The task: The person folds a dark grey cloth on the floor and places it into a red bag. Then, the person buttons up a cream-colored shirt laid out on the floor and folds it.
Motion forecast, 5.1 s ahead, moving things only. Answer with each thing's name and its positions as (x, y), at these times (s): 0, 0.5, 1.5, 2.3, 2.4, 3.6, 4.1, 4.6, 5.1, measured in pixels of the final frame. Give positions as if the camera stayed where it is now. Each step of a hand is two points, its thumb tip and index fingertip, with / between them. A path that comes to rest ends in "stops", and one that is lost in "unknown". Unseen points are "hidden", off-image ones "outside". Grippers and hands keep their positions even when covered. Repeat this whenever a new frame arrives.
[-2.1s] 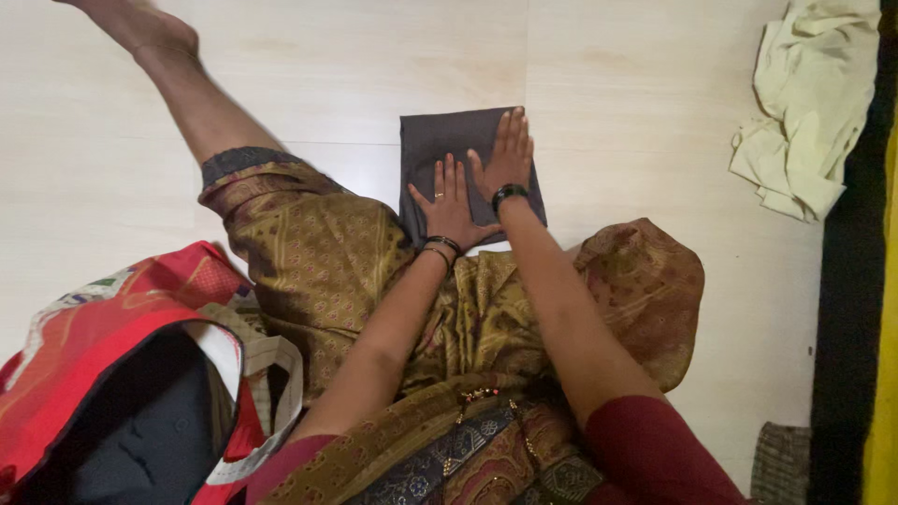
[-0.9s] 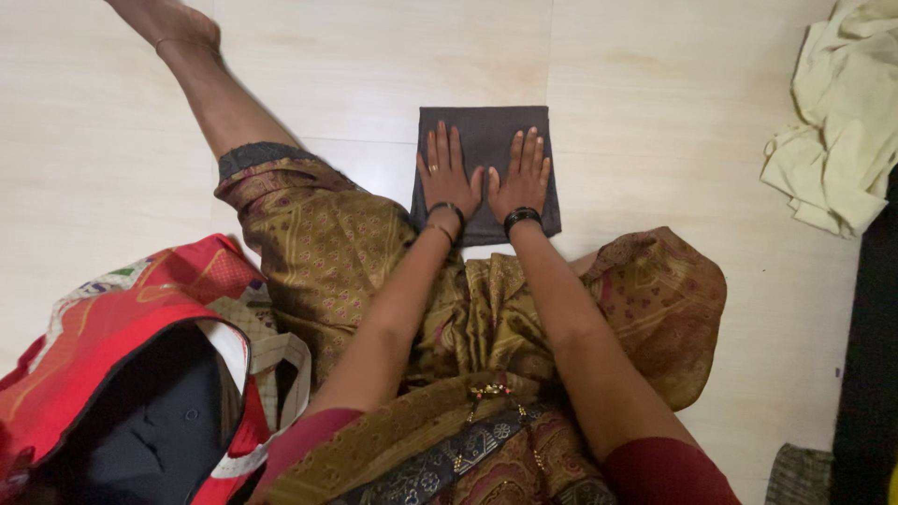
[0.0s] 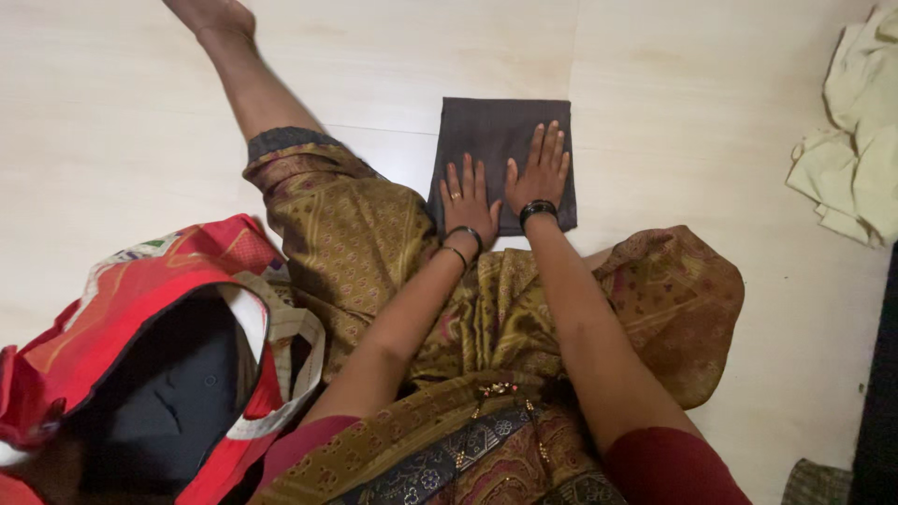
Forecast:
dark grey folded cloth: (504, 166) (504, 166) (504, 166) (504, 166) (504, 166) (504, 166) (495, 195) (477, 164) (481, 168)
left hand: (498, 201)/(476, 162) (490, 215)/(478, 177) (479, 221)/(471, 187) (493, 222)/(495, 185) (480, 213)/(472, 182) (444, 190)/(415, 170) (469, 205)/(450, 198) (410, 173)/(434, 171) (455, 195)/(440, 186)
right hand: (513, 161)/(544, 127) (486, 200)/(490, 168) (503, 220)/(509, 188) (499, 221)/(507, 190) (510, 216)/(525, 186) (523, 194)/(565, 172) (520, 203)/(545, 208) (466, 254)/(473, 256) (527, 193)/(545, 189)

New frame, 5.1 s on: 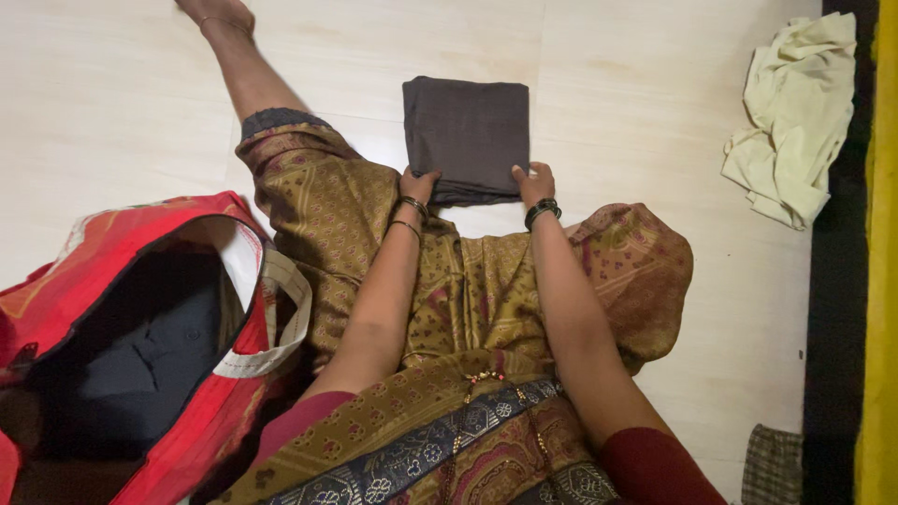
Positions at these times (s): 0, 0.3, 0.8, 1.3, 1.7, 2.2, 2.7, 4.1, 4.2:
dark grey folded cloth: (467, 140) (487, 164) (499, 168) (493, 159) (492, 161) (498, 163) (495, 166) (500, 156) (500, 156)
left hand: (442, 165)/(426, 156) (445, 191)/(438, 192) (452, 177)/(435, 184) (445, 187)/(419, 168) (440, 188)/(424, 165) (448, 187)/(433, 190) (436, 171)/(426, 174) (477, 156)/(468, 120) (475, 151)/(460, 115)
right hand: (514, 165)/(531, 163) (528, 194)/(550, 184) (497, 171)/(520, 139) (480, 171)/(497, 136) (494, 157)/(513, 123) (474, 157)/(502, 125) (445, 202)/(438, 169) (505, 158)/(523, 121) (487, 169)/(493, 130)

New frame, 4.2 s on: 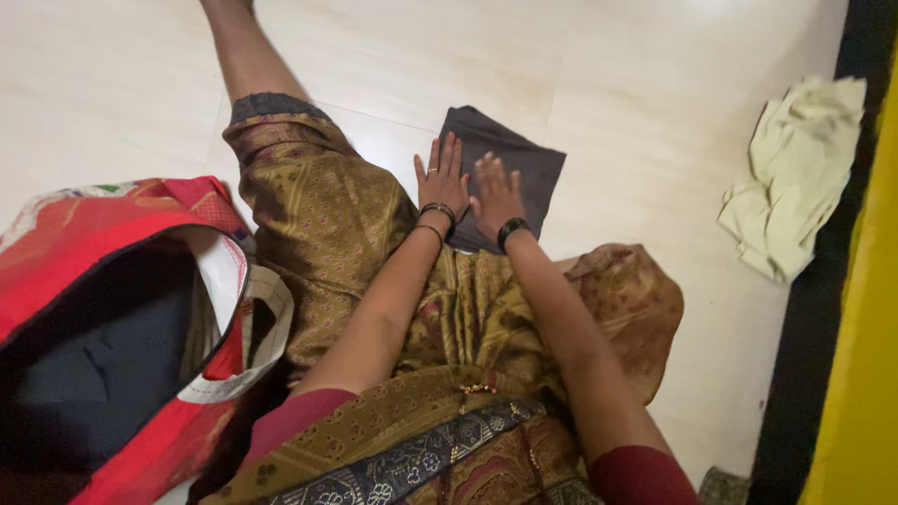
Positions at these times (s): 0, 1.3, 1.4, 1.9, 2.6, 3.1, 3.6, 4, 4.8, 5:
left hand: (468, 175)/(459, 140) (483, 187)/(482, 151) (483, 186)/(483, 148) (486, 187)/(488, 148) (484, 184)/(487, 148) (485, 186)/(486, 149) (487, 179)/(480, 141) (500, 172)/(494, 136) (452, 182)/(423, 160) (460, 185)/(434, 178)
right hand: (476, 194)/(486, 159) (496, 182)/(508, 147) (495, 185)/(506, 150) (496, 185)/(506, 152) (502, 183)/(510, 150) (506, 178)/(520, 145) (541, 169)/(576, 147) (518, 173)/(534, 144) (523, 189)/(567, 167) (522, 193)/(551, 186)

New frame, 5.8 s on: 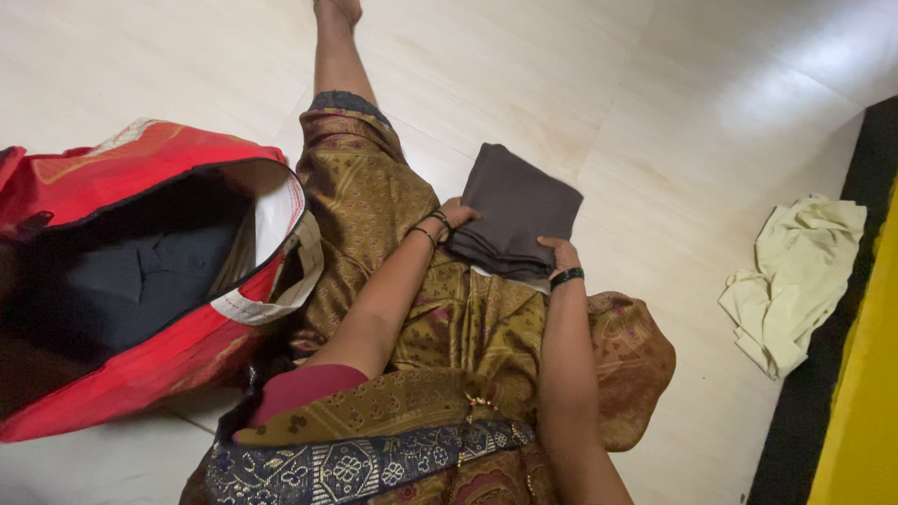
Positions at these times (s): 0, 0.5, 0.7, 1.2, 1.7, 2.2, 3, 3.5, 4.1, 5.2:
dark grey folded cloth: (515, 210) (529, 198) (533, 212) (516, 224) (527, 208) (521, 225) (523, 229) (517, 234) (514, 233) (509, 238)
left hand: (481, 213)/(476, 207) (487, 201)/(487, 185) (475, 179)/(479, 153) (486, 196)/(467, 213) (496, 212)/(490, 203) (495, 206)/(471, 218) (497, 209)/(470, 230) (482, 196)/(464, 234) (473, 191)/(461, 230) (486, 221)/(455, 234)
right hand: (538, 232)/(539, 229) (553, 227)/(565, 216) (575, 225)/(583, 211) (553, 233)/(561, 238) (558, 237)/(582, 221) (493, 219)/(516, 194) (486, 222)/(493, 193) (475, 225)/(486, 195) (472, 224)/(483, 194) (510, 223)/(531, 200)

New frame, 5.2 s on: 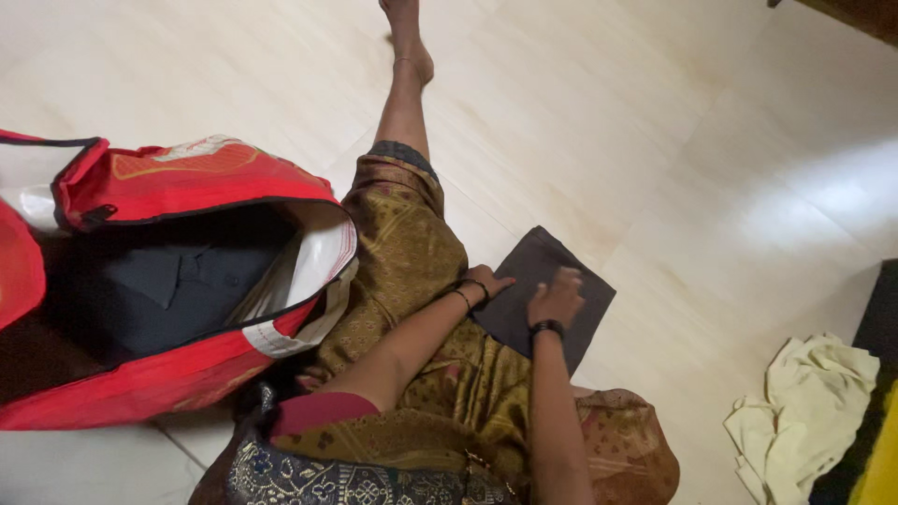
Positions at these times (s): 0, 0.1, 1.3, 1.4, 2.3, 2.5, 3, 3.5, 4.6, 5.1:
dark grey folded cloth: (544, 300) (546, 297) (554, 301) (550, 298) (560, 305) (561, 307) (564, 306) (565, 308) (555, 305) (482, 277)
left hand: (521, 279)/(487, 285) (523, 279)/(491, 287) (517, 273)/(492, 293) (516, 274)/(491, 293) (514, 275)/(493, 285) (514, 276)/(492, 285) (510, 275)/(491, 291) (512, 279)/(494, 290) (526, 291)/(519, 278) (472, 260)/(467, 228)
right hand: (543, 286)/(567, 268) (562, 284)/(598, 276) (552, 282)/(577, 264) (572, 285)/(608, 280) (524, 287)/(549, 267) (514, 287)/(526, 260) (505, 287)/(521, 262) (534, 298)/(564, 285) (561, 319)/(562, 318) (530, 285)/(540, 249)

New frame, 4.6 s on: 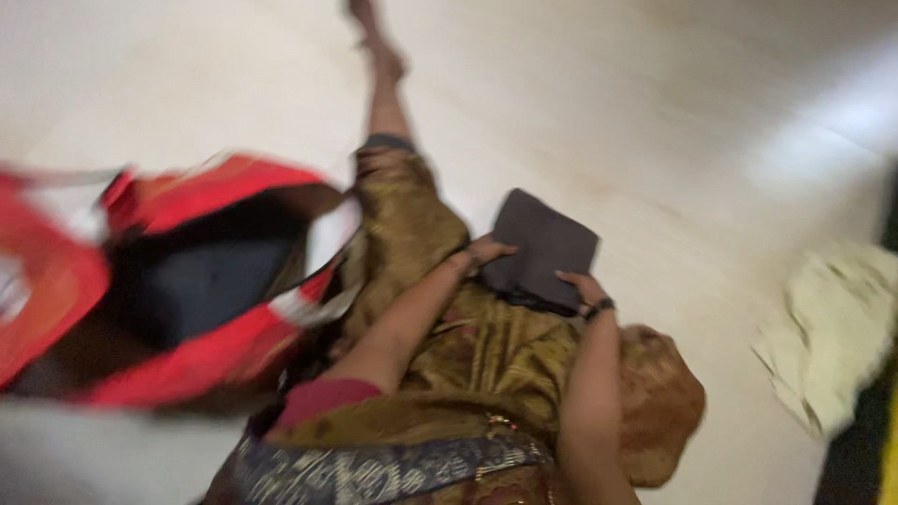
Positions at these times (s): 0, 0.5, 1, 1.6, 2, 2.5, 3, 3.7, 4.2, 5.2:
dark grey folded cloth: (539, 252) (442, 228) (50, 356) (132, 369) (159, 382) (115, 400) (97, 372) (97, 372) (87, 367) (66, 358)
red bag: (175, 283) (175, 283) (175, 283) (175, 283) (186, 331) (172, 333) (189, 331) (181, 343) (150, 354) (143, 351)
left hand: (517, 248)/(510, 239) (448, 224)/(439, 194) outside (187, 263)/(141, 249) (204, 278)/(185, 277) (229, 284)/(209, 285) (161, 267)/(119, 258) (136, 262)/(111, 268) unknown
right hand: (556, 269)/(559, 270) (507, 236)/(513, 200) (264, 274)/(250, 213) (316, 265)/(285, 226) (298, 222)/(287, 171) (278, 155)/(269, 137) (302, 358)/(245, 319) (339, 392)/(311, 403) (337, 378)/(298, 383) (341, 373)/(303, 376)

